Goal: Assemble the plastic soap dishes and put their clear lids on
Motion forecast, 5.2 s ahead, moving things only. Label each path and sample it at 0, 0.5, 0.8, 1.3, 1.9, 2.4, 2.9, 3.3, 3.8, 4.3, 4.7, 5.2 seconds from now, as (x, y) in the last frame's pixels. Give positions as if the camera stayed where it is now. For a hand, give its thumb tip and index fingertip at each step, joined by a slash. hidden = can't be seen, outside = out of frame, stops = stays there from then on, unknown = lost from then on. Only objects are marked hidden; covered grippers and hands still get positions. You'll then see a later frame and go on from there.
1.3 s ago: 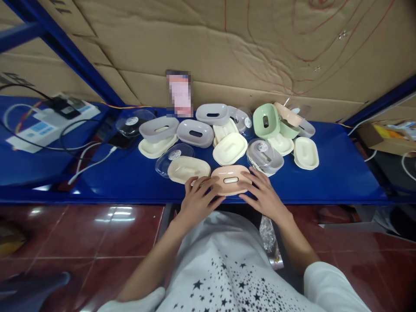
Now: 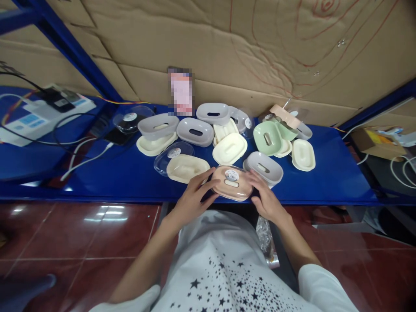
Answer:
pink soap dish insert: (232, 183) (230, 183) (231, 182) (233, 178) (236, 176) (237, 176) (237, 176) (237, 175) (237, 175) (236, 174) (237, 174) (226, 176)
clear lid with sticker: (233, 181) (230, 182) (231, 180) (233, 176) (236, 174) (237, 174) (238, 175) (237, 175) (237, 173) (236, 172) (236, 172) (225, 174)
cream soap dish base: (188, 168) (188, 168) (188, 168) (188, 168) (192, 172) (202, 176) (202, 176) hidden hidden hidden hidden hidden
gray soap dish insert: (195, 132) (195, 132) (195, 132) (195, 132) (195, 132) (195, 132) (198, 160) (196, 168) (195, 173) (195, 173) (196, 172) (148, 175)
clear lid with sticker: (172, 157) (172, 157) (172, 157) (171, 159) (151, 168) (151, 168) (151, 168) (151, 168) (151, 168) (173, 166) (198, 170) (147, 174)
left hand: (215, 194)/(221, 180) (217, 194)/(219, 182) (210, 190)/(214, 180) (168, 176)/(162, 162) (186, 185)/(189, 181) (194, 146)/(202, 139) (198, 173)/(203, 167) (199, 183)/(206, 173) (184, 185)/(193, 170) (169, 185)/(171, 165) (194, 187)/(199, 170) (151, 189)/(146, 172)
right hand: (249, 200)/(245, 181) (238, 202)/(237, 185) (238, 199)/(238, 183) (242, 196)/(239, 181) (243, 198)/(234, 191) (236, 199)/(226, 192) (236, 199)/(226, 191) (235, 199)/(226, 192) (236, 199)/(227, 190) (235, 199)/(227, 189) (235, 199)/(227, 189) (235, 197)/(228, 181)

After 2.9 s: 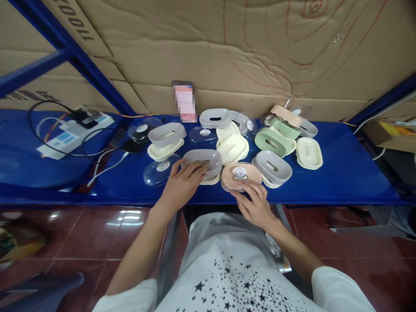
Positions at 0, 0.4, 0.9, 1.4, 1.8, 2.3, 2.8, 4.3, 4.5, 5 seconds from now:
pink soap dish insert: (241, 177) (241, 176) (241, 176) (240, 175) (241, 175) (230, 177) (178, 174) stops
clear lid with sticker: (241, 176) (241, 176) (240, 174) (240, 173) (240, 173) (229, 175) (177, 173) stops
gray soap dish insert: (202, 163) (200, 171) (200, 175) (200, 175) (201, 174) (158, 179) (133, 176) stops
clear lid with sticker: (161, 170) (161, 170) (161, 170) (177, 169) (201, 172) (157, 178) (133, 174) stops
gray soap dish insert: (272, 166) (272, 166) (272, 166) (272, 166) (272, 166) (272, 166) (278, 166) (225, 186) stops
green soap dish insert: (273, 143) (273, 143) (273, 143) (273, 143) (273, 143) (273, 143) (273, 143) (264, 158) (262, 163) (262, 163)
left hand: (203, 176)/(207, 170) (204, 185)/(210, 176) (190, 188)/(198, 173) (176, 188)/(177, 169) (199, 189)/(203, 172) (161, 192)/(156, 177) (148, 190)/(130, 177) (219, 200)/(222, 187) (216, 200)/(219, 188) (217, 199)/(219, 186)
right hand: (240, 199)/(230, 192) (239, 200)/(230, 193) (241, 199)/(231, 191) (240, 199)/(231, 190) (240, 199)/(231, 190) (239, 197)/(230, 182) (248, 175)/(247, 157) (278, 156)/(277, 153) (278, 153)/(276, 149) (238, 128)/(249, 114)

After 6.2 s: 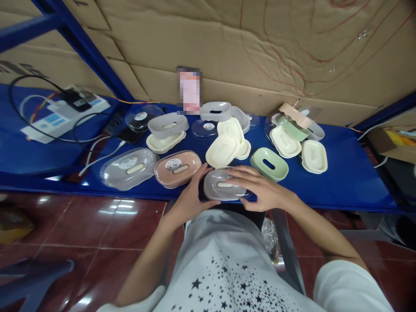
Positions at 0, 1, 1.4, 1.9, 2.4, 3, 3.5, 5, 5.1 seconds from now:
gray soap dish insert: (225, 185) (222, 186) (221, 185) (221, 185) (202, 203) (180, 180) (181, 173) stops
clear lid with sticker: (225, 183) (221, 184) (220, 183) (220, 183) (203, 201) (179, 178) (181, 170) stops
cream soap dish base: (222, 151) (222, 151) (222, 151) (222, 151) (222, 151) (222, 154) (228, 178) hidden hidden
green soap dish insert: (269, 165) (269, 165) (269, 165) (269, 165) (269, 165) (269, 165) (269, 165) (237, 180) (238, 180)
left hand: (220, 202)/(206, 164) (220, 202)/(213, 169) (219, 200)/(214, 169) (219, 201)/(214, 170) (202, 217)/(194, 187) (185, 193)/(160, 172) (212, 203)/(215, 192) (226, 193)/(232, 183) (226, 193)/(233, 182)
right hand: (243, 198)/(225, 183) (229, 202)/(216, 187) (226, 203)/(213, 189) (225, 203)/(211, 189) (227, 175)/(208, 168) (222, 172)/(216, 152) (239, 187)/(236, 170) (249, 198)/(240, 187) (267, 181)/(261, 169)

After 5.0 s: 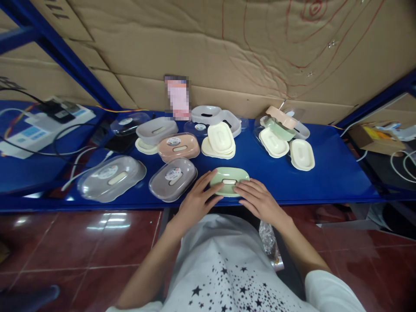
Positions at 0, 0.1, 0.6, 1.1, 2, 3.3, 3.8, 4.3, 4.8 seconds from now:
gray soap dish insert: (174, 179) (174, 179) (174, 179) (174, 179) (174, 179) (174, 179) (174, 179) (160, 179) (162, 181)
clear lid with sticker: (174, 177) (174, 177) (174, 177) (174, 177) (174, 177) (174, 177) (174, 177) (160, 177) (162, 178)
green soap dish insert: (229, 182) (230, 182) (230, 181) (230, 181) (227, 180) (234, 179) (229, 178) (212, 169) (213, 167)
clear lid with sticker: hidden hidden hidden (273, 128) (227, 175) (235, 177) (230, 176) (212, 166) (214, 164)
left hand: (220, 196)/(225, 185) (220, 196)/(226, 185) (220, 195)/(225, 184) (220, 195)/(226, 185) (220, 195)/(212, 167) (223, 198)/(224, 176) (217, 195)/(218, 182) (162, 200)/(164, 190) (153, 151)/(146, 145)
right hand: (242, 199)/(233, 189) (259, 181)/(252, 169) (295, 138)/(294, 132) (277, 132)/(277, 125) (245, 185)/(236, 176) (239, 196)/(232, 181) (234, 195)/(226, 180) (221, 181)/(208, 168) (242, 195)/(236, 179)

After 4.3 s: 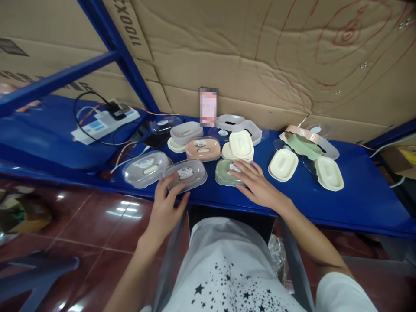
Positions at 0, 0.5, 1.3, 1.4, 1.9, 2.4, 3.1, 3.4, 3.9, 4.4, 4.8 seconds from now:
cream soap dish base: (177, 146) (177, 146) (203, 141) (210, 147) (249, 185) (261, 198) (255, 206) hidden hidden hidden hidden
green soap dish insert: (303, 146) (303, 146) (303, 146) (303, 146) (303, 146) (303, 146) (266, 191) (258, 198) stops
cream soap dish base: (283, 165) (283, 165) (283, 165) (283, 165) (289, 176) stops
left hand: (184, 194)/(187, 185) (180, 150)/(175, 145) (190, 154)/(190, 151) (196, 167)/(200, 162) (229, 205)/(238, 204) (249, 212)/(252, 212) (244, 212)/(246, 186) (243, 212)/(249, 194) (245, 214)/(248, 199) stops
right hand: (238, 185)/(228, 171) (256, 202)/(253, 186) (256, 202)/(249, 188) (260, 199)/(254, 185) (281, 197)/(287, 199) (300, 191)/(292, 178) (273, 211)/(269, 200) (262, 218)/(255, 208) (297, 170)/(291, 160) (272, 158)/(279, 153) (272, 152)/(276, 143)

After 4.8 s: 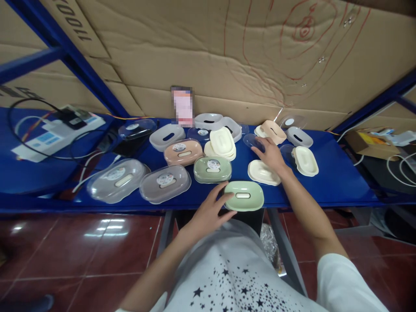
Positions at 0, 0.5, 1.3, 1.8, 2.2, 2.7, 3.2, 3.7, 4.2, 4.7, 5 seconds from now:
green soap dish insert: (244, 196) (241, 195) (244, 196) (249, 185) (258, 152) stops
clear lid with sticker: (254, 143) (244, 191) (246, 194) (251, 183) (259, 149) stops
cream soap dish base: (264, 172) (264, 172) (264, 172) (282, 182) (270, 186) (250, 190) (249, 186) hidden hidden hidden hidden
gray soap dish insert: (300, 137) (300, 137) (300, 137) (300, 137) (300, 137) (297, 136) (268, 173) (247, 188) stops
clear lid with sticker: (287, 155) (287, 155) (287, 155) (287, 155) (287, 155) (287, 155) (287, 155) (287, 155) (287, 155) (279, 162) (277, 166)
left hand: (233, 211)/(235, 197) (233, 210)/(230, 182) (233, 212)/(234, 189) (248, 201)/(246, 190) (263, 198)/(267, 186) (233, 203)/(240, 199) (233, 201)/(236, 191) (235, 207)/(239, 189) (233, 204)/(238, 193) stops
right hand: (254, 147)/(256, 138) (249, 211)/(243, 195) (249, 213)/(242, 199) (281, 197)/(278, 191) (288, 196)/(281, 183) (295, 141)/(296, 140) (277, 186)/(273, 182) (253, 204)/(242, 193) (303, 165)/(305, 158) (282, 176)/(286, 163) (269, 173)/(283, 159)

